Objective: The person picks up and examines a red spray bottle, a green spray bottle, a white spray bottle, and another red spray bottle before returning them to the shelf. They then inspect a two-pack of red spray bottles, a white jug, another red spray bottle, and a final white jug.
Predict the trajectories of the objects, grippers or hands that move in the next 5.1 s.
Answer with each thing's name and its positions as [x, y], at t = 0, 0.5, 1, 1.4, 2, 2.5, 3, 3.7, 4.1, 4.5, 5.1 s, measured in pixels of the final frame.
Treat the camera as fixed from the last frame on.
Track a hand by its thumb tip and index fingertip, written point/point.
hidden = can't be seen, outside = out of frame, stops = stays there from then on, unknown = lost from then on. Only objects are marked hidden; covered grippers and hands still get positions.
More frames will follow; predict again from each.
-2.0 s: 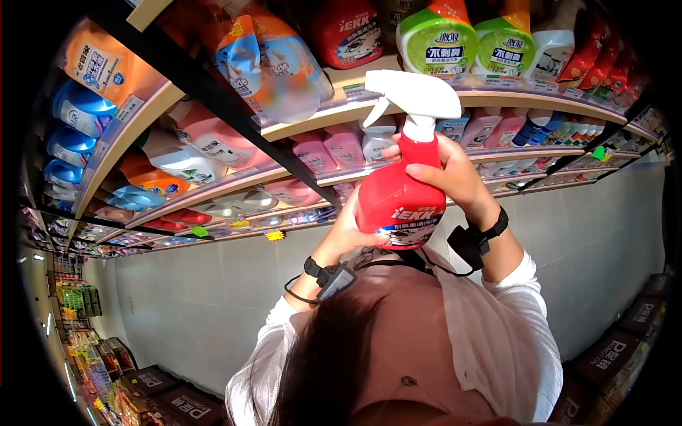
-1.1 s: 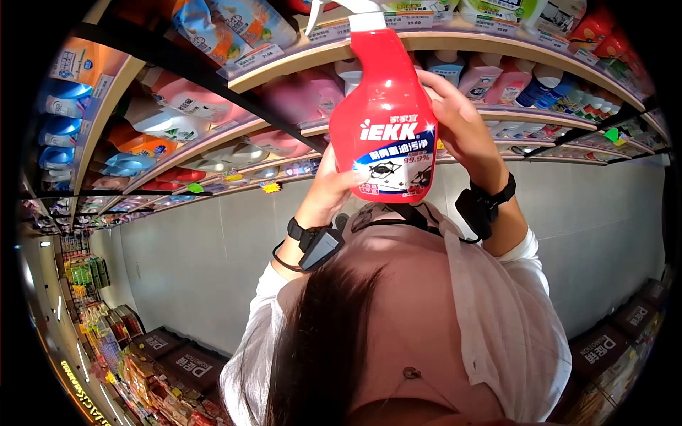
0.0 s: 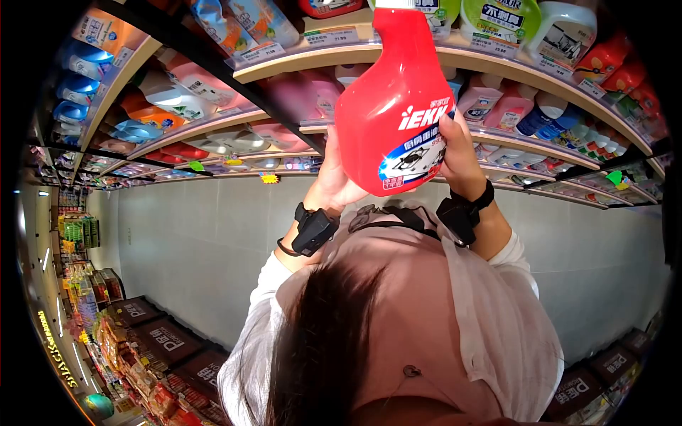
red spray bottle with white trigger: [396, 109] [433, 120] [454, 123] [440, 107] [437, 104] [442, 131] outside outside outside outside outside
left hand: [324, 121]/[393, 114] [408, 170]/[389, 105] [369, 155]/[407, 124] [391, 153]/[395, 110] [395, 153]/[388, 111] [363, 124]/[414, 118] [325, 117]/[371, 107] [314, 4]/outside [324, 5]/outside [323, 5]/outside [321, 7]/outside
right hand: [439, 113]/[417, 84] [431, 85]/[433, 72] [491, 96]/[465, 64] [476, 49]/[447, 40] [471, 37]/[445, 36] [504, 140]/[466, 74] outside outside outside outside outside

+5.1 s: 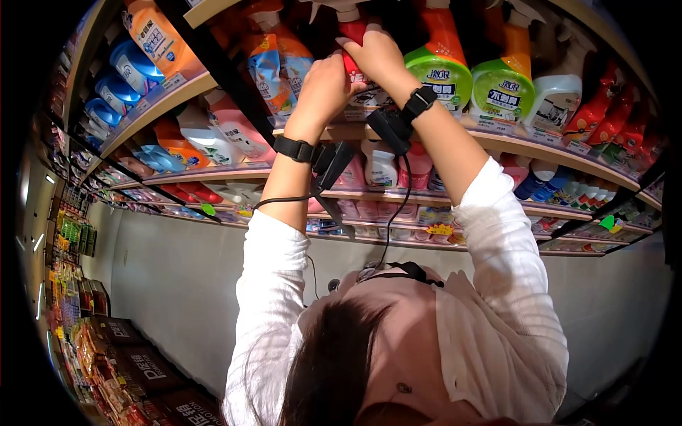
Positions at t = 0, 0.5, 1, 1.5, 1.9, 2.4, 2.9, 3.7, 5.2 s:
green spray bottle with red-orange neck: [439, 68] [439, 68] [439, 68] [436, 71] [450, 67] [442, 159] [427, 206] [428, 217] [438, 175]
left hand: [363, 87]/[344, 66] [366, 92]/[345, 62] [392, 100]/[356, 58] [425, 114]/[402, 67] [436, 103]/[405, 41] [429, 196]/[409, 145] [408, 236]/[402, 186] [410, 246]/[403, 192] [411, 225]/[389, 173]
right hand: [335, 42]/[367, 33] [335, 41]/[363, 35] [444, 41]/[466, 24] [424, 37]/[443, 31] [446, 39]/[469, 25] [448, 121]/[454, 93] [427, 183]/[421, 151] [428, 204]/[430, 173] [478, 120]/[478, 103]

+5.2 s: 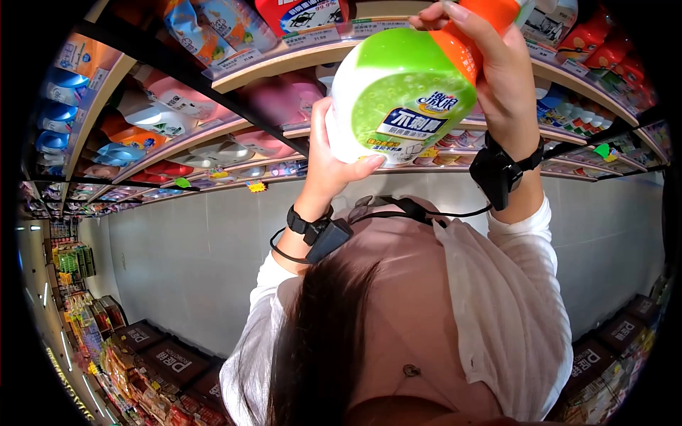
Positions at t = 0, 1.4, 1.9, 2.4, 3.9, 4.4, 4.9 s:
green spray bottle with red-orange neck: [410, 91] [419, 101] [437, 114] [428, 111] [416, 103] [423, 110] [425, 125]
left hand: [383, 158]/[346, 98] [397, 152]/[353, 97] [344, 137]/[377, 100] [377, 162]/[363, 96] [387, 166]/[343, 96] [395, 175]/[356, 99] [337, 163]/[381, 125]
right hand: [457, 9]/outside [467, 40]/[463, 33] [526, 84]/[509, 42] [509, 62]/[482, 24] [487, 44]/[467, 29] [495, 75]/[475, 40] [492, 96]/[461, 59]

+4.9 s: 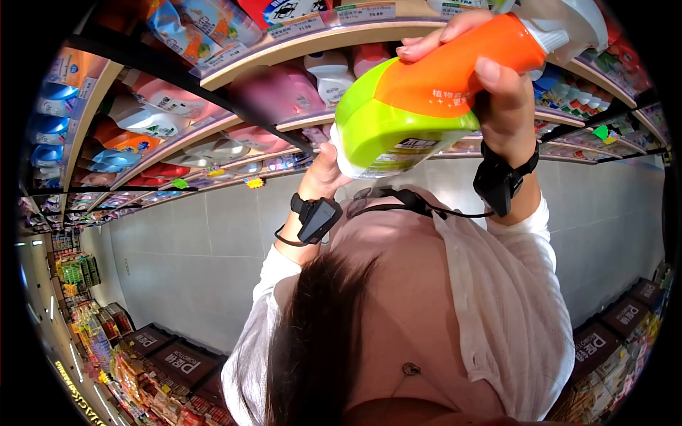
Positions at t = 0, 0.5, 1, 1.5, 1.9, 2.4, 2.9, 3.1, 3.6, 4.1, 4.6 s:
green spray bottle with red-orange neck: [416, 106] [431, 59] [451, 60] outside outside outside outside outside outside stops
left hand: [326, 150]/[372, 110] [385, 96]/[402, 74] [366, 66]/[434, 81] outside outside outside outside outside outside outside [512, 26]/outside
right hand: [481, 69]/[447, 33] outside outside unknown

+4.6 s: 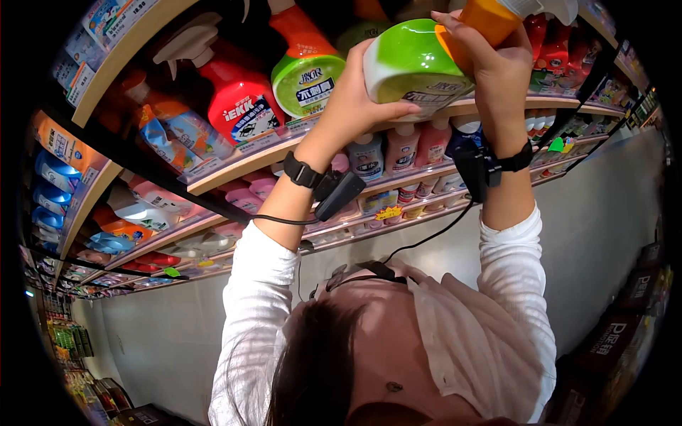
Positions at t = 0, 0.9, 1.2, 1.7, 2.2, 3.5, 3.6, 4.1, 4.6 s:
green spray bottle with yellow-orange neck: [426, 62] [382, 212] [371, 220] [399, 201] [479, 188] [510, 176] [511, 174] [508, 173] [491, 175]
left hand: [416, 113]/[379, 40] [346, 241]/[364, 186] [307, 235]/[346, 198] [350, 218]/[380, 191] [426, 174]/[461, 181] [488, 227]/[473, 191] [490, 225]/[474, 189] [470, 213]/[470, 181] [439, 177]/[462, 171]
right hand: [451, 21]/[462, 5] [389, 147]/[384, 124] [379, 166]/[387, 143] [439, 164]/[435, 124] [552, 171]/[527, 129] [579, 145]/[553, 107] [577, 142]/[552, 106] [577, 146]/[549, 103] [535, 150]/[526, 122]

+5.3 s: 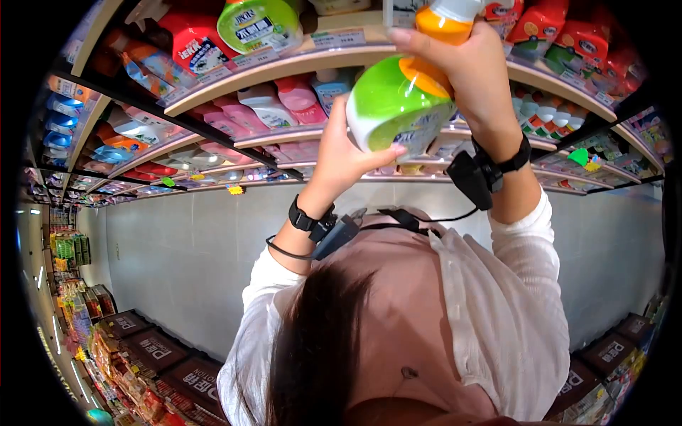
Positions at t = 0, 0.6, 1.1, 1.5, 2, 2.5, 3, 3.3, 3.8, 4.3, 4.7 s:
green spray bottle with yellow-orange neck: [403, 98] [368, 6] outside outside outside outside outside stops
white spray bottle: [403, 13] [403, 13] [403, 13] [403, 13] [403, 13] [403, 13] [403, 13] outside outside outside outside
left hand: [408, 154]/[373, 94] [356, 65]/outside [316, 3]/outside [316, 15]/outside [335, 9]/outside [335, 3]/outside outside outside outside [445, 10]/outside [465, 1]/outside
right hand: [402, 38]/[412, 24] outside outside outside outside outside outside outside outside outside unknown

